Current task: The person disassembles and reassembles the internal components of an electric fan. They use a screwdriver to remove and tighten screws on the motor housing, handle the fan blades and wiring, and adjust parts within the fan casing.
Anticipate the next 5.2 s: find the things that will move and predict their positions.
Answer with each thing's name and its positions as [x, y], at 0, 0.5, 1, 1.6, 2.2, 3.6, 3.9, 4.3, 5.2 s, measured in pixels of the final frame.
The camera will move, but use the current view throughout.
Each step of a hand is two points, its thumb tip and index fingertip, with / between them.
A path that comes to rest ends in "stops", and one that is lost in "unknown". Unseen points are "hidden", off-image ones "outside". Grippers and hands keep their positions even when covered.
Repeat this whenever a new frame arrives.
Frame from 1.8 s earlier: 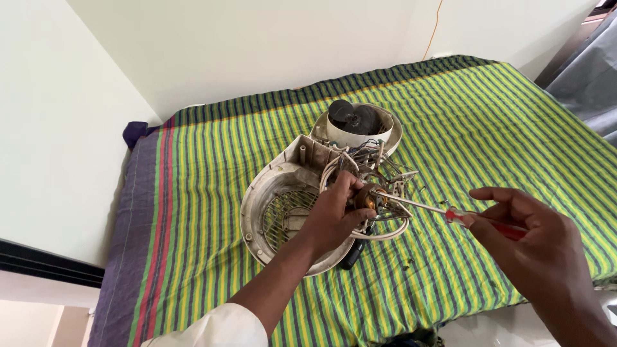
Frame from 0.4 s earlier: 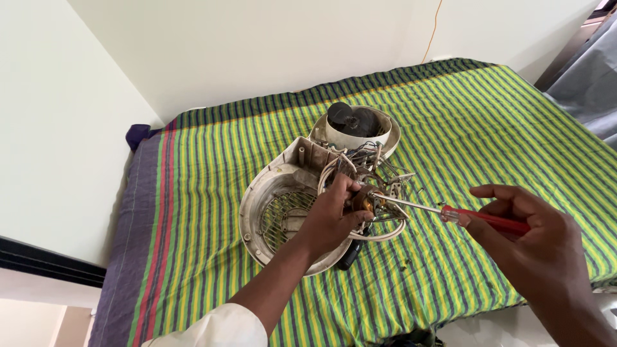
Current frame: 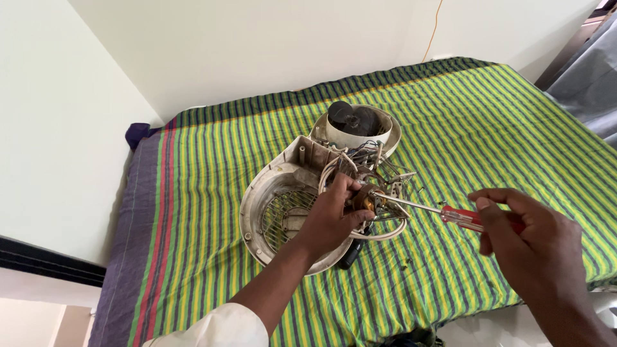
red-handled screwdriver: [449, 214] [449, 215] [452, 215] [430, 272] [389, 288] [384, 285] stops
right hand: [482, 206]/[479, 198] [467, 230]/[476, 202] [474, 223]/[476, 208] [460, 266]/[453, 270] [400, 291]/[411, 278] [379, 185]/[384, 184] [382, 188]/[384, 187] [385, 190]/[386, 187] [387, 190]/[393, 194]

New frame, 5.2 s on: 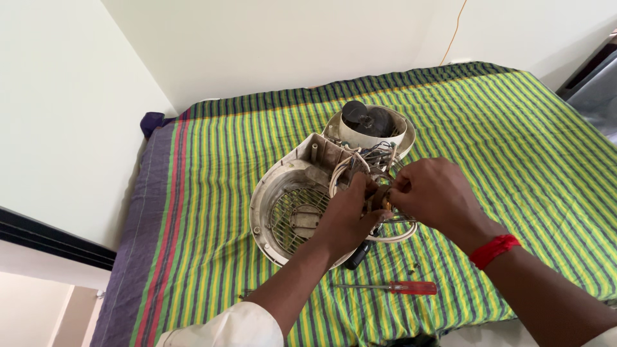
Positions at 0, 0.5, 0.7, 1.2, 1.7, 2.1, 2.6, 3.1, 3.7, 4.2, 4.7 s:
copper-coil fan motor with wiring: [381, 199] [381, 199] [382, 200] [383, 200] [383, 198] [383, 201] [383, 200] [383, 200] [385, 200] [393, 200] [390, 201]
left hand: [391, 214]/[372, 192] [390, 216]/[375, 188] [393, 217]/[377, 189] [392, 217]/[377, 186] [390, 213]/[376, 184] [395, 221]/[380, 189] [378, 188]/[378, 189] [380, 186]/[376, 190] [355, 182]/[357, 183] [347, 178]/[361, 176] [301, 183]/[390, 173]
right hand: [397, 193]/[403, 197] [396, 191]/[400, 193] [398, 192]/[401, 196] [401, 193]/[400, 196] [386, 210]/[401, 188] [389, 207]/[397, 191] [387, 210]/[396, 191] [386, 210]/[394, 192] [389, 208]/[394, 191] [393, 204]/[396, 190] [400, 207]/[402, 192]

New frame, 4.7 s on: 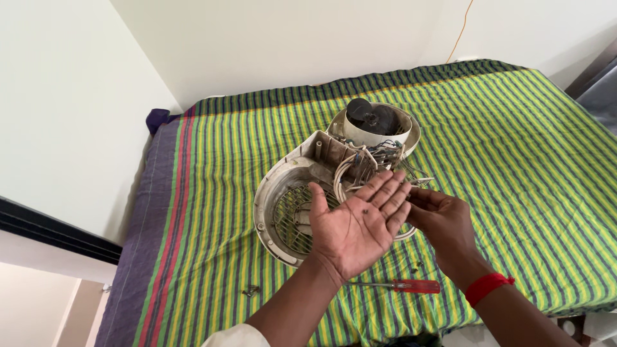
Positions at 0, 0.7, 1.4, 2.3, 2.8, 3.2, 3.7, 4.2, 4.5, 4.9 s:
copper-coil fan motor with wiring: [394, 199] [390, 199] [391, 201] [394, 202] [397, 203] [399, 204] [396, 203] [386, 197] [381, 192] [372, 184]
small dark metal nut: [365, 212] hidden hidden hidden [327, 292] stops
left hand: [305, 180]/[394, 171] [344, 232]/[344, 265] [345, 305]/[340, 294] [368, 305]/[355, 297] [399, 217]/[391, 184] [403, 228]/[398, 188] [403, 226]/[399, 190] [388, 214]/[388, 182] [382, 204]/[380, 174] [373, 180]/[370, 167]
right hand: [404, 205]/[406, 190] [397, 201]/[397, 187] [397, 202]/[399, 190] [401, 206]/[404, 190] [411, 210]/[407, 199] [415, 205]/[408, 202] [414, 204]/[409, 202] [406, 207]/[402, 188] [395, 212]/[395, 186] [385, 198]/[387, 180]

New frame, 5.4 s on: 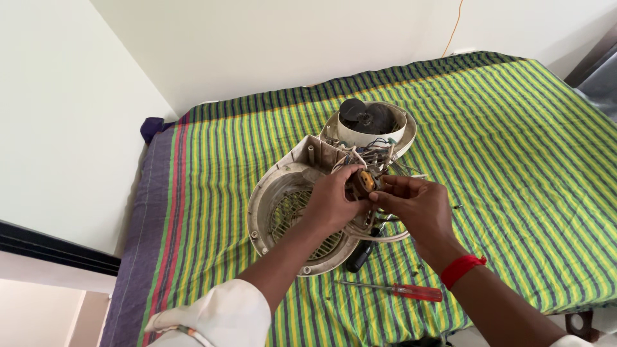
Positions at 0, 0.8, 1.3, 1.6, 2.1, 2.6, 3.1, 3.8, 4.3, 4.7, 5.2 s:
red-handled screwdriver: [393, 288] [393, 288] [393, 288] [393, 288] [393, 288] [393, 288] [393, 288] [393, 288] [396, 287] [436, 279] [447, 215]
copper-coil fan motor with wiring: [362, 184] [370, 194] [378, 199] [379, 197] [382, 199] [381, 198] [385, 201] [370, 194] [372, 191] [368, 186] [363, 175]
left hand: [377, 206]/[365, 170] [377, 217]/[376, 174] [381, 219]/[381, 177] [380, 219]/[383, 175] [379, 219]/[386, 180] [381, 219]/[385, 178] [381, 218]/[387, 179] [380, 216]/[376, 176] [382, 214]/[373, 178] [382, 204]/[363, 175] [372, 176]/[358, 176]
right hand: [377, 196]/[383, 181] [386, 177]/[392, 178] [388, 178]/[403, 184] [394, 178]/[410, 192] [401, 183]/[405, 189] [400, 183]/[404, 185] [400, 183]/[407, 183] [431, 287]/[433, 283] [418, 302]/[422, 284] [464, 287]/[462, 278] [488, 229]/[469, 226]

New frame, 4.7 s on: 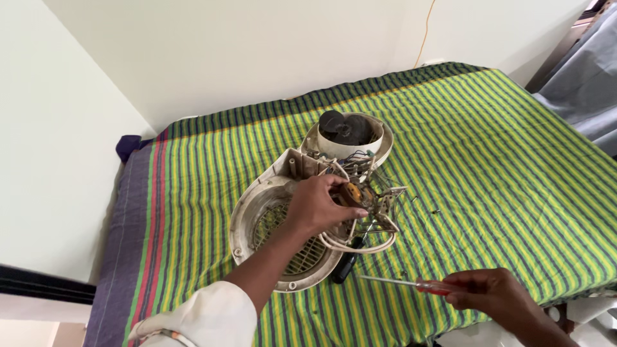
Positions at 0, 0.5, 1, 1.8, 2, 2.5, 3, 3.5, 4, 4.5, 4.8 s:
red-handled screwdriver: [420, 284] [427, 221] [427, 205] [427, 168] [424, 178] [419, 168] [406, 164] [411, 155] [411, 151] [410, 153] [411, 157]
left hand: [365, 213]/[345, 185] [353, 186]/[340, 186] [350, 179]/[342, 186] [350, 190]/[339, 183] [356, 192]/[346, 183] [353, 191]/[348, 192] [347, 194]/[341, 195] [349, 195]/[341, 197] [351, 193]/[343, 197] [354, 193]/[345, 197] [355, 189]/[343, 192]
right hand: [448, 290]/[446, 281] [466, 231]/[449, 229] [464, 212]/[449, 209] [457, 150]/[457, 155] [455, 162]/[454, 170] [438, 155]/[452, 149] [418, 149]/[432, 144] [421, 142]/[436, 134] [442, 117]/[442, 123] [446, 129]/[442, 130] [444, 133]/[445, 135]

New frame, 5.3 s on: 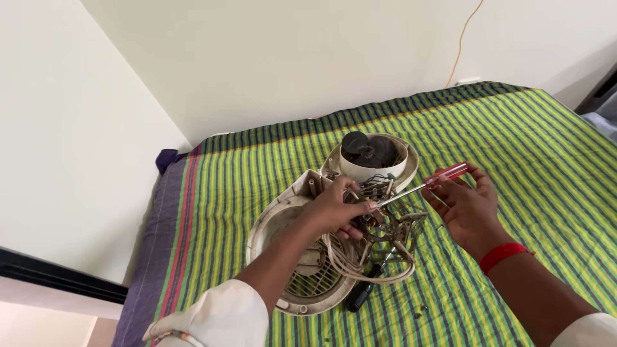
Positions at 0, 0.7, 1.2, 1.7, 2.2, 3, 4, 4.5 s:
red-handled screwdriver: [427, 184] [431, 194] [433, 196] [433, 196] [434, 196] [431, 187] [423, 178] [420, 174]
left hand: [373, 205]/[355, 194] [374, 238]/[375, 197] [376, 234]/[374, 198] [376, 229]/[373, 197] [374, 228]/[373, 199] [375, 230]/[373, 207] stops
right hand: [443, 181]/[464, 163] [447, 183]/[470, 175] [457, 189]/[465, 181] [452, 187]/[471, 180] [451, 185]/[472, 178] [460, 168]/[468, 163] [446, 153]/[452, 152] [447, 156]/[452, 141]

